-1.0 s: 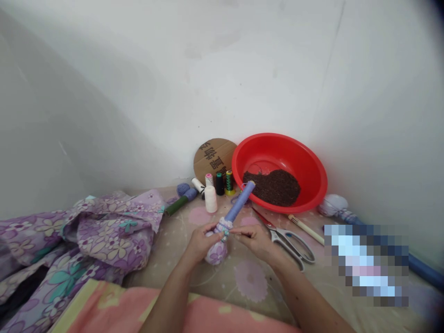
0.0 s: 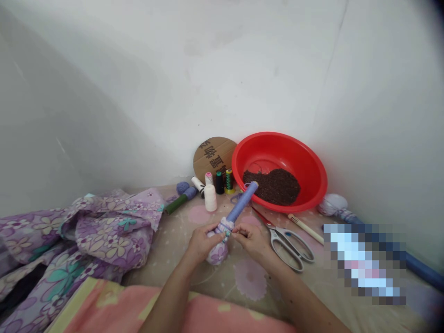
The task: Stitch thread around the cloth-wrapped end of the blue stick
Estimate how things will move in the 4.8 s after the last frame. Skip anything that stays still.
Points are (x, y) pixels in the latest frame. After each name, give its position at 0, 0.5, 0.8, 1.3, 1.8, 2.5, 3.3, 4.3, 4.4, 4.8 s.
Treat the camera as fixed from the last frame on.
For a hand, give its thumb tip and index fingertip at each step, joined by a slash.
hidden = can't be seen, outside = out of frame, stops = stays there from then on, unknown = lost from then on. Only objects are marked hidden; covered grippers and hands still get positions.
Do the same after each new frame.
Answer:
blue stick with floral cloth head: (231, 219) (232, 219) (232, 219) (232, 218) (233, 220) (234, 224) (241, 228) (238, 222) stops
sewing needle with white thread: (231, 232) (231, 233) (231, 233) (232, 233) hidden hidden (253, 207) (238, 231) (238, 231) (241, 223)
left hand: (224, 235)/(225, 228) (224, 236)/(224, 225) (225, 235)/(223, 224) (226, 236)/(224, 226) (229, 237)/(226, 230) (229, 238)/(226, 231) (236, 239)/(227, 234) (232, 233)/(226, 231) (232, 233)/(226, 231) (232, 239)/(226, 231)
right hand: (233, 234)/(232, 236) (234, 234)/(233, 234) (234, 234)/(232, 237) (237, 238)/(230, 229) (233, 232)/(231, 233) (229, 232)/(230, 233) (259, 206)/(256, 210) (242, 232)/(236, 232) (242, 233)/(235, 232) (242, 227)/(238, 229)

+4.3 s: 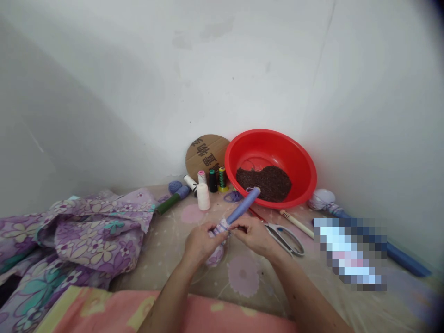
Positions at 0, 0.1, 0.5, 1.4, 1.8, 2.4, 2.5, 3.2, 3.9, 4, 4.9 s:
blue stick with floral cloth head: (230, 220) (230, 220) (231, 221) (230, 220) (227, 220) (223, 219) (222, 218) (221, 213) (220, 215) stops
sewing needle with white thread: (231, 229) (231, 229) (234, 221) (228, 234) (241, 212) (250, 205) (237, 214) (226, 232) (255, 211) (261, 208) (261, 206)
left hand: (225, 232)/(219, 230) (224, 232)/(219, 230) (225, 237)/(219, 229) (223, 239)/(219, 229) (219, 238)/(215, 225) (216, 237)/(210, 227) (216, 237)/(210, 227) (216, 234)/(211, 225) (216, 234)/(215, 228) (215, 234)/(215, 228) (212, 234)/(214, 229)
right hand: (235, 230)/(228, 230) (235, 231)/(228, 230) (234, 225)/(230, 228) (228, 235)/(230, 235) (244, 214)/(244, 220) (254, 208)/(251, 203) (242, 217)/(237, 214) (227, 231)/(230, 242) (261, 205)/(266, 217) (268, 203)/(273, 215) (266, 205)/(266, 206)

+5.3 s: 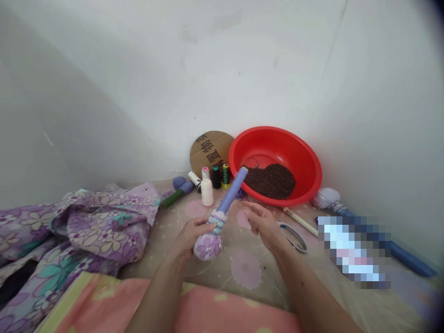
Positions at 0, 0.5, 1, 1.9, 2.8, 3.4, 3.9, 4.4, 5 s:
blue stick with floral cloth head: (222, 210) (225, 214) (229, 220) (229, 221) (228, 219) (226, 217) stops
sewing needle with white thread: (243, 208) (243, 221) (253, 210) (263, 207) (264, 205) (264, 205) (267, 205) (262, 201) (242, 211)
left hand: (217, 227)/(218, 223) (220, 230)/(220, 227) (220, 235)/(223, 232) (219, 234)/(222, 233) (215, 224)/(218, 229) (213, 220)/(216, 229) (213, 218)/(215, 230) (214, 218)/(214, 230) (217, 234)/(214, 225)
right hand: (246, 211)/(243, 207) (243, 218)/(250, 226) (258, 209)/(264, 219) (272, 202)/(276, 216) (272, 200)/(271, 209) (273, 201)/(272, 209) (275, 201)/(275, 209) (267, 200)/(267, 199) (243, 212)/(242, 215)

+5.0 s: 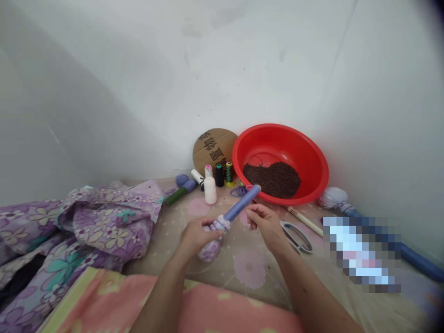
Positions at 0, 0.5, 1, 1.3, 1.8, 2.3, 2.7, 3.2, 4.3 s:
sewing needle with white thread: (246, 210) (229, 229) stops
right hand: (248, 210)/(247, 214) (236, 234)/(226, 230) (236, 237)/(225, 230) (234, 236)/(223, 231) (233, 233)/(224, 230) (230, 232)/(227, 235) stops

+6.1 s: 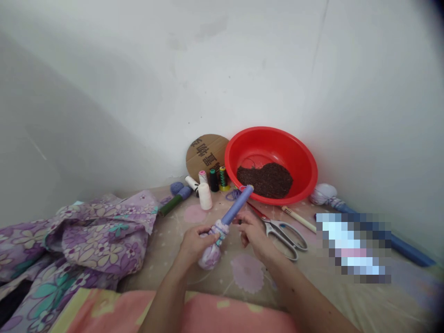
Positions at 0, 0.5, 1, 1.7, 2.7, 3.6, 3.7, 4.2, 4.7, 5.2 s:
blue stick with floral cloth head: (226, 221) (224, 221) (222, 220) (230, 224) (231, 225) (232, 229) (232, 229) (231, 228) (233, 229) (233, 232)
sewing needle with white thread: hidden (230, 240) (230, 233) hidden hidden hidden hidden hidden (220, 227) (222, 227)
left hand: (219, 236)/(217, 231) (218, 235)/(217, 231) (217, 240)/(217, 232) (222, 240)/(211, 233) (223, 238)/(200, 215) (213, 239)/(201, 211) (213, 239)/(201, 212) (214, 234)/(199, 211) (223, 240)/(204, 210) (198, 223)/(206, 207)

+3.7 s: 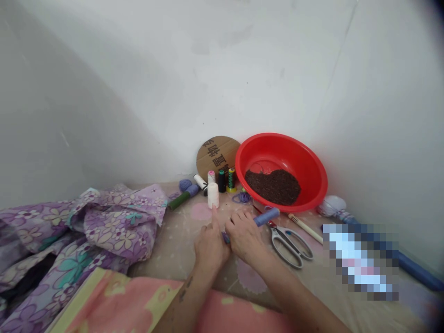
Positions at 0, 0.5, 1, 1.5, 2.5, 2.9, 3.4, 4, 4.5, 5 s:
sewing needle with white thread: hidden hidden (228, 226) (231, 226) hidden hidden hidden hidden (238, 220) (269, 197)
left hand: (221, 237)/(211, 209) (222, 232)/(209, 208) (231, 238)/(214, 207) (210, 219)/(217, 205) (240, 246)/(229, 208) (241, 249)/(231, 213) (232, 239)/(226, 231) (231, 243)/(227, 238) (236, 245)/(228, 238) (238, 245)/(227, 238)
right hand: (230, 229)/(228, 230) (227, 229)/(227, 229) (233, 230)/(225, 226) (234, 230)/(231, 233) (233, 228)/(234, 230) (234, 228)/(233, 230) (234, 230)/(234, 231) (236, 233)/(231, 234) (240, 211)/(239, 219) (277, 193)/(274, 197)

